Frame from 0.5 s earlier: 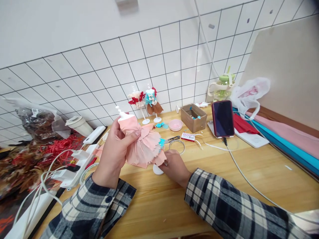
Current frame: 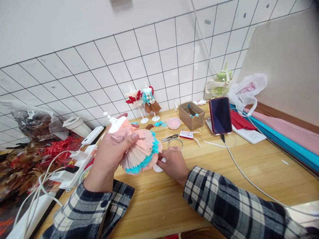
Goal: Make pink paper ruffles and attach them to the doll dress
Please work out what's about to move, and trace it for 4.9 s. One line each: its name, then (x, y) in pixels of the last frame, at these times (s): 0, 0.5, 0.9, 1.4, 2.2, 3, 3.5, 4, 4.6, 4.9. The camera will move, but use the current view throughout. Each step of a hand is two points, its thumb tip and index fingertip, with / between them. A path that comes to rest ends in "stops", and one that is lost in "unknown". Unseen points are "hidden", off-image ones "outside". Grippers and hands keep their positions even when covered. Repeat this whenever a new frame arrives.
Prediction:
pink ruffled doll dress on white mannequin stand: (138, 145) (139, 141) (140, 140) (140, 139) (142, 140) (147, 135) (144, 136) (146, 143) (140, 144) (139, 145)
left hand: (137, 133)/(128, 116) (142, 141)/(132, 120) (137, 139)/(135, 124) (133, 132)/(128, 122) (131, 133)/(129, 122) (138, 142)/(134, 131) (132, 144)/(128, 134) (125, 158)/(119, 135) (123, 147)/(113, 130) (126, 141)/(110, 130)
right hand: (155, 159)/(157, 162) (155, 161)/(155, 164) (155, 160)/(156, 162) (154, 160)/(156, 160) (157, 159)/(156, 158) (159, 159)/(157, 157) (158, 158)/(156, 158) (161, 157)/(163, 155) (155, 162)/(160, 159) (154, 162)/(156, 154)

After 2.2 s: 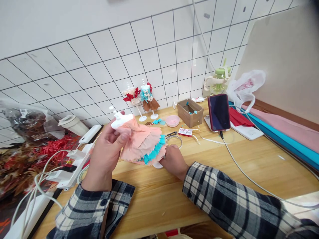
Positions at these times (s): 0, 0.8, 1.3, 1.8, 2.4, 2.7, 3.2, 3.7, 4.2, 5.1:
pink ruffled doll dress on white mannequin stand: (141, 138) (146, 133) (142, 134) (145, 141) (139, 142) (138, 143) (137, 139) (140, 135) (154, 124) (132, 118)
left hand: (129, 131)/(127, 120) (137, 140)/(132, 130) (130, 142)/(126, 132) (123, 156)/(116, 133) (121, 145)/(110, 128) (124, 140)/(107, 128) (136, 156)/(118, 126) unknown
right hand: (156, 157)/(155, 156) (158, 157)/(156, 155) (157, 156)/(155, 156) (160, 154)/(162, 153) (154, 160)/(159, 156) (153, 160)/(154, 152) (152, 163)/(151, 159) (151, 163)/(152, 160) (155, 154)/(157, 155) (159, 153)/(156, 153)

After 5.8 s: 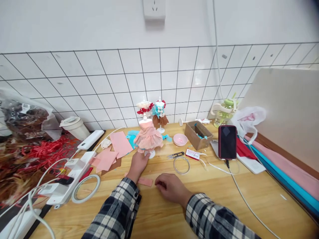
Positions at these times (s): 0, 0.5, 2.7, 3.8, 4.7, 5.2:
pink ruffled doll dress on white mannequin stand: (148, 136) (149, 136) (148, 137) (148, 137) (147, 136) (127, 181)
left hand: (149, 153)/(147, 149) (140, 157)/(142, 152) (142, 217)/(148, 201) (153, 194)/(156, 182) (149, 123)/(143, 118) outside

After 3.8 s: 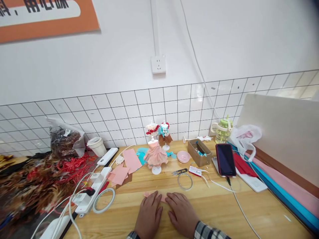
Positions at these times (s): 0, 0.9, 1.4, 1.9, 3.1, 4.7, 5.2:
pink ruffled doll dress on white mannequin stand: (156, 154) (155, 154) (141, 192) (155, 201) (159, 154) hidden (158, 151)
left hand: (161, 208)/(163, 197) (157, 144)/(152, 139) (128, 229)/(137, 225) outside (158, 143)/(155, 140) unknown
right hand: (169, 214)/(164, 201) (173, 206)/(169, 201) (179, 197)/(174, 192) (177, 215)/(168, 207) (172, 214)/(167, 203) stops

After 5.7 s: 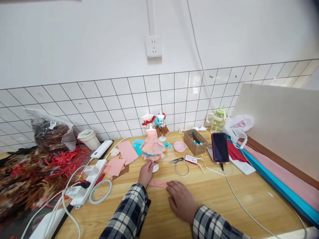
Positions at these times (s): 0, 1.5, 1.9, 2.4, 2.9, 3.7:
pink ruffled doll dress on white mannequin stand: (153, 144) (159, 142) stops
narrow pink paper strip: (159, 184) (165, 185) (176, 157) stops
left hand: (154, 163)/(156, 164) (141, 192)/(147, 190) (141, 194)/(149, 189) (124, 175)/(122, 169) (124, 175)/(125, 175) (128, 180)/(129, 175)
right hand: (171, 199)/(165, 191) (179, 184)/(170, 182) (183, 164)/(177, 159) (175, 195)/(166, 194) (175, 196)/(167, 196) (175, 196)/(168, 196)

